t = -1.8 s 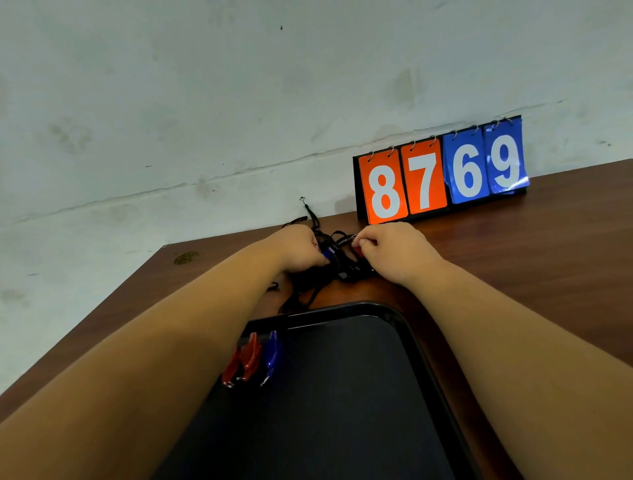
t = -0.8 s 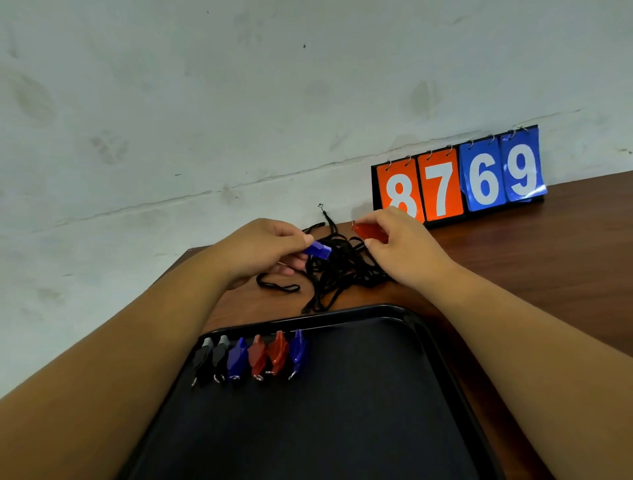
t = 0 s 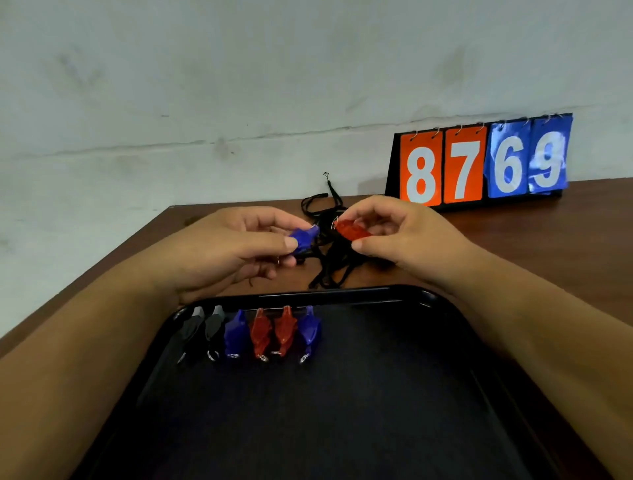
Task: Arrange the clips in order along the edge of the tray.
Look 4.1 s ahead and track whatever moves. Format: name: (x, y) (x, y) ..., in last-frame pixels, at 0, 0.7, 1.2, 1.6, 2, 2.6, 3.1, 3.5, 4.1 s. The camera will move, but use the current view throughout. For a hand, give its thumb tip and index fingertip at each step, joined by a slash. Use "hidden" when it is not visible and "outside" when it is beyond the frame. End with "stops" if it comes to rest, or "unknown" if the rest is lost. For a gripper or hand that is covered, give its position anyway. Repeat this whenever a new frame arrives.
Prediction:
blue whistle: (303, 239) (321, 287) (329, 315) (332, 327) stops
red whistle: (351, 231) (356, 296) (355, 322) stops
left hand: (291, 250)/(307, 236) (323, 280)/(324, 263) (330, 304)/(329, 289) (333, 314)/(334, 305) (327, 296)/(329, 308) (318, 273)/(332, 289) (306, 229)/(312, 243) (372, 248)/(384, 245) (339, 246)/(355, 238)
right hand: (351, 247)/(340, 221) (368, 303)/(342, 286) (365, 299)/(348, 294) (355, 310)/(345, 303) (355, 311)/(349, 302) (357, 257)/(352, 271) (394, 225)/(385, 232) (414, 244)/(386, 241) (407, 203)/(404, 200)

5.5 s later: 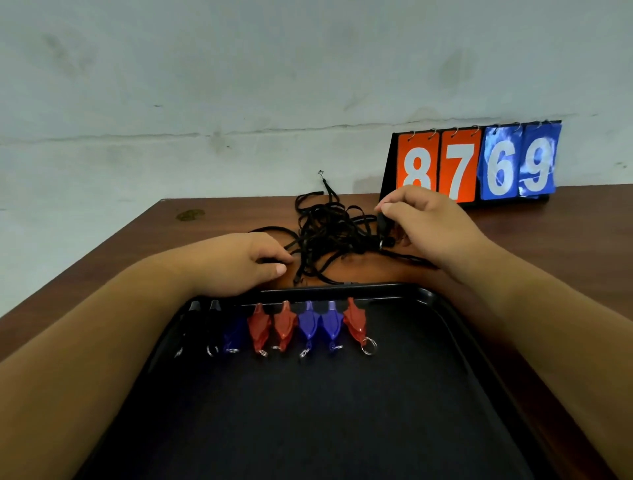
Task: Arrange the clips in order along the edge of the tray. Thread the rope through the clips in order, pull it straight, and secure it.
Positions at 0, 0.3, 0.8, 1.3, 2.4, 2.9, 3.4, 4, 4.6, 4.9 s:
black whistle: (383, 226) (368, 273) (371, 312) (381, 318) stops
black lanyard with metal hook: hidden hidden hidden hidden hidden hidden hidden (316, 242) (313, 195) (300, 186)
left hand: (283, 264)/(295, 256) (277, 259)/(293, 256) (281, 263)/(293, 256) (283, 262)/(293, 255) (283, 259)/(292, 261) (276, 239)/(290, 227) (288, 257)/(313, 256) (311, 242)/(317, 241) (261, 178)/(271, 174) (209, 158)/(218, 157)
right hand: (385, 200)/(374, 205) (364, 253)/(359, 253) (364, 289)/(362, 289) (357, 294)/(348, 291) (365, 233)/(359, 251) (375, 242)/(363, 236) (335, 260)/(330, 285) (348, 227)/(325, 224) (352, 224)/(351, 229) (377, 221)/(375, 227)

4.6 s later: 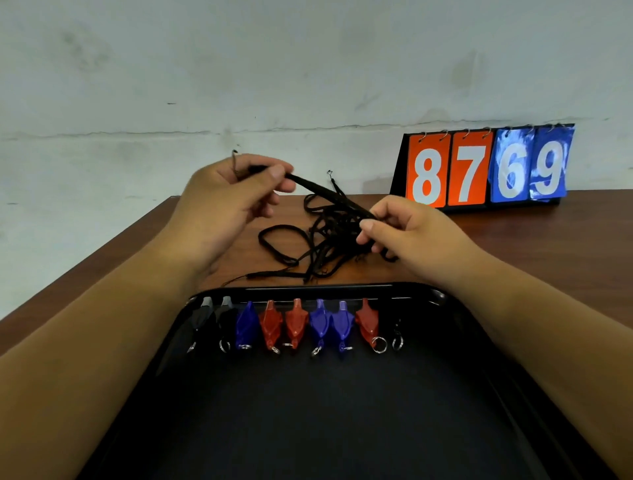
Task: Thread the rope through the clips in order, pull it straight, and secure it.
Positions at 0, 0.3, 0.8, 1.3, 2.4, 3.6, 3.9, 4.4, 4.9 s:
black lanyard with metal hook: (326, 194) (313, 184) (288, 259) (323, 228) (274, 170) (306, 188) (289, 168) (307, 188) (322, 205)
left hand: (275, 176)/(284, 172) (224, 155)/(232, 154) (268, 186)/(284, 198) (338, 233)/(335, 245) (234, 153)/(250, 168) (285, 176)/(299, 189) (251, 158)/(266, 170) (286, 179)/(299, 192) (305, 192)/(315, 209)
right hand: (365, 223)/(363, 229) (388, 221)/(387, 227) (365, 221)/(363, 224) (347, 230)/(345, 230) (390, 233)/(393, 249) (350, 232)/(348, 242) (373, 214)/(369, 222) (353, 218)/(360, 184) (337, 235)/(325, 227)

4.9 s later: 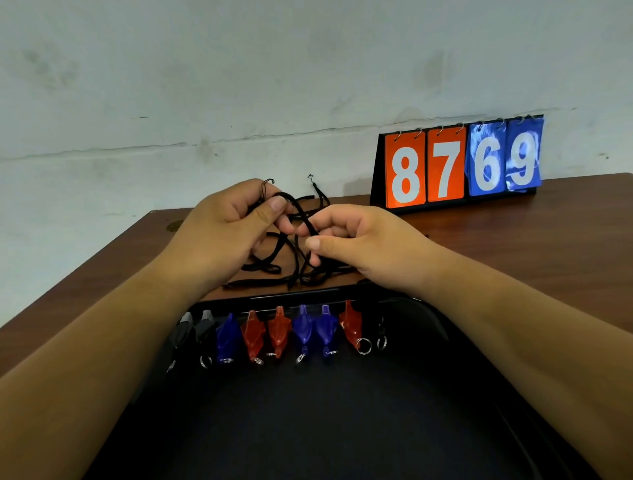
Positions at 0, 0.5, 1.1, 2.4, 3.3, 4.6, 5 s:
black lanyard with metal hook: (297, 210) (284, 239) (264, 223) (298, 376) (296, 380) (307, 379) (307, 379)
left hand: (279, 198)/(290, 215) (216, 166)/(247, 172) (71, 236)/(77, 221) (81, 400)/(91, 388) (78, 402)/(100, 392) (107, 304)/(130, 295) (231, 273)/(242, 269)
right hand: (314, 240)/(302, 232) (378, 204)/(363, 217) (432, 203)/(425, 216) (492, 333)/(470, 338) (495, 349)/(466, 342) (461, 268)/(449, 278) (449, 248)/(436, 257)

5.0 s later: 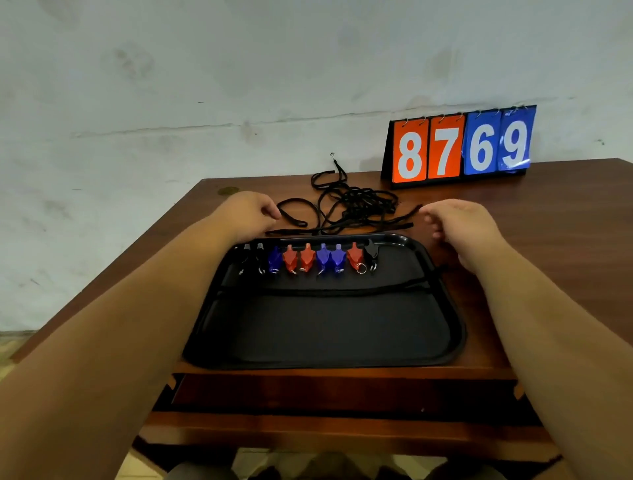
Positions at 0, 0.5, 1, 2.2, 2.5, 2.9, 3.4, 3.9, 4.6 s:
black lanyard: (295, 232) (314, 228) (399, 211) (369, 164) (338, 174) (331, 195) (313, 220) (316, 247) (318, 270)
left hand: (273, 222)/(281, 220) (301, 204)/(303, 207) (419, 185)/(420, 190) (315, 121)/(320, 124) (260, 133)/(263, 136) (233, 176)/(235, 175) (195, 216)/(197, 207) (191, 247)/(191, 243) (203, 274)/(203, 269)
right hand: (428, 210)/(419, 217) (432, 205)/(419, 209) (403, 220)/(399, 194) (429, 196)/(416, 208) (423, 207)/(408, 214) (430, 206)/(417, 207) (435, 217)/(424, 212) (447, 240)/(442, 247) (434, 260)/(436, 267)

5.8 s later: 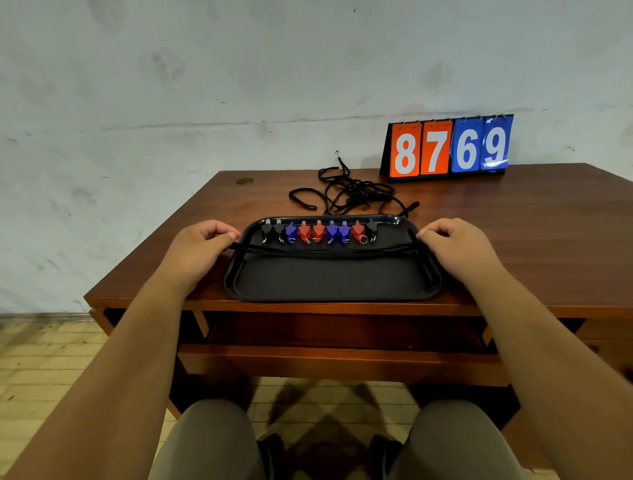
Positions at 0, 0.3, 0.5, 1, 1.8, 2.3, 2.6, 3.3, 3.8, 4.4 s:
black lanyard: (304, 191) (304, 191) (304, 191) (304, 191) (312, 192) (334, 194) (393, 189) (394, 189) (374, 184) (339, 193)
left hand: (232, 236)/(239, 236) (232, 236)/(239, 239) (231, 233)/(239, 237) (248, 195)/(255, 195) (302, 210)/(308, 204) (347, 174)/(349, 176) (393, 181)/(394, 175) (377, 186)/(385, 186) (313, 177)/(321, 176) (239, 194)/(249, 189)
right hand: (422, 229)/(419, 237) (431, 233)/(423, 243) (431, 229)/(423, 242) (427, 205)/(418, 208) (428, 185)/(417, 192) (414, 184)/(406, 190) (413, 182)/(404, 188) (430, 180)/(423, 193) (452, 182)/(441, 188) (442, 184)/(431, 194)

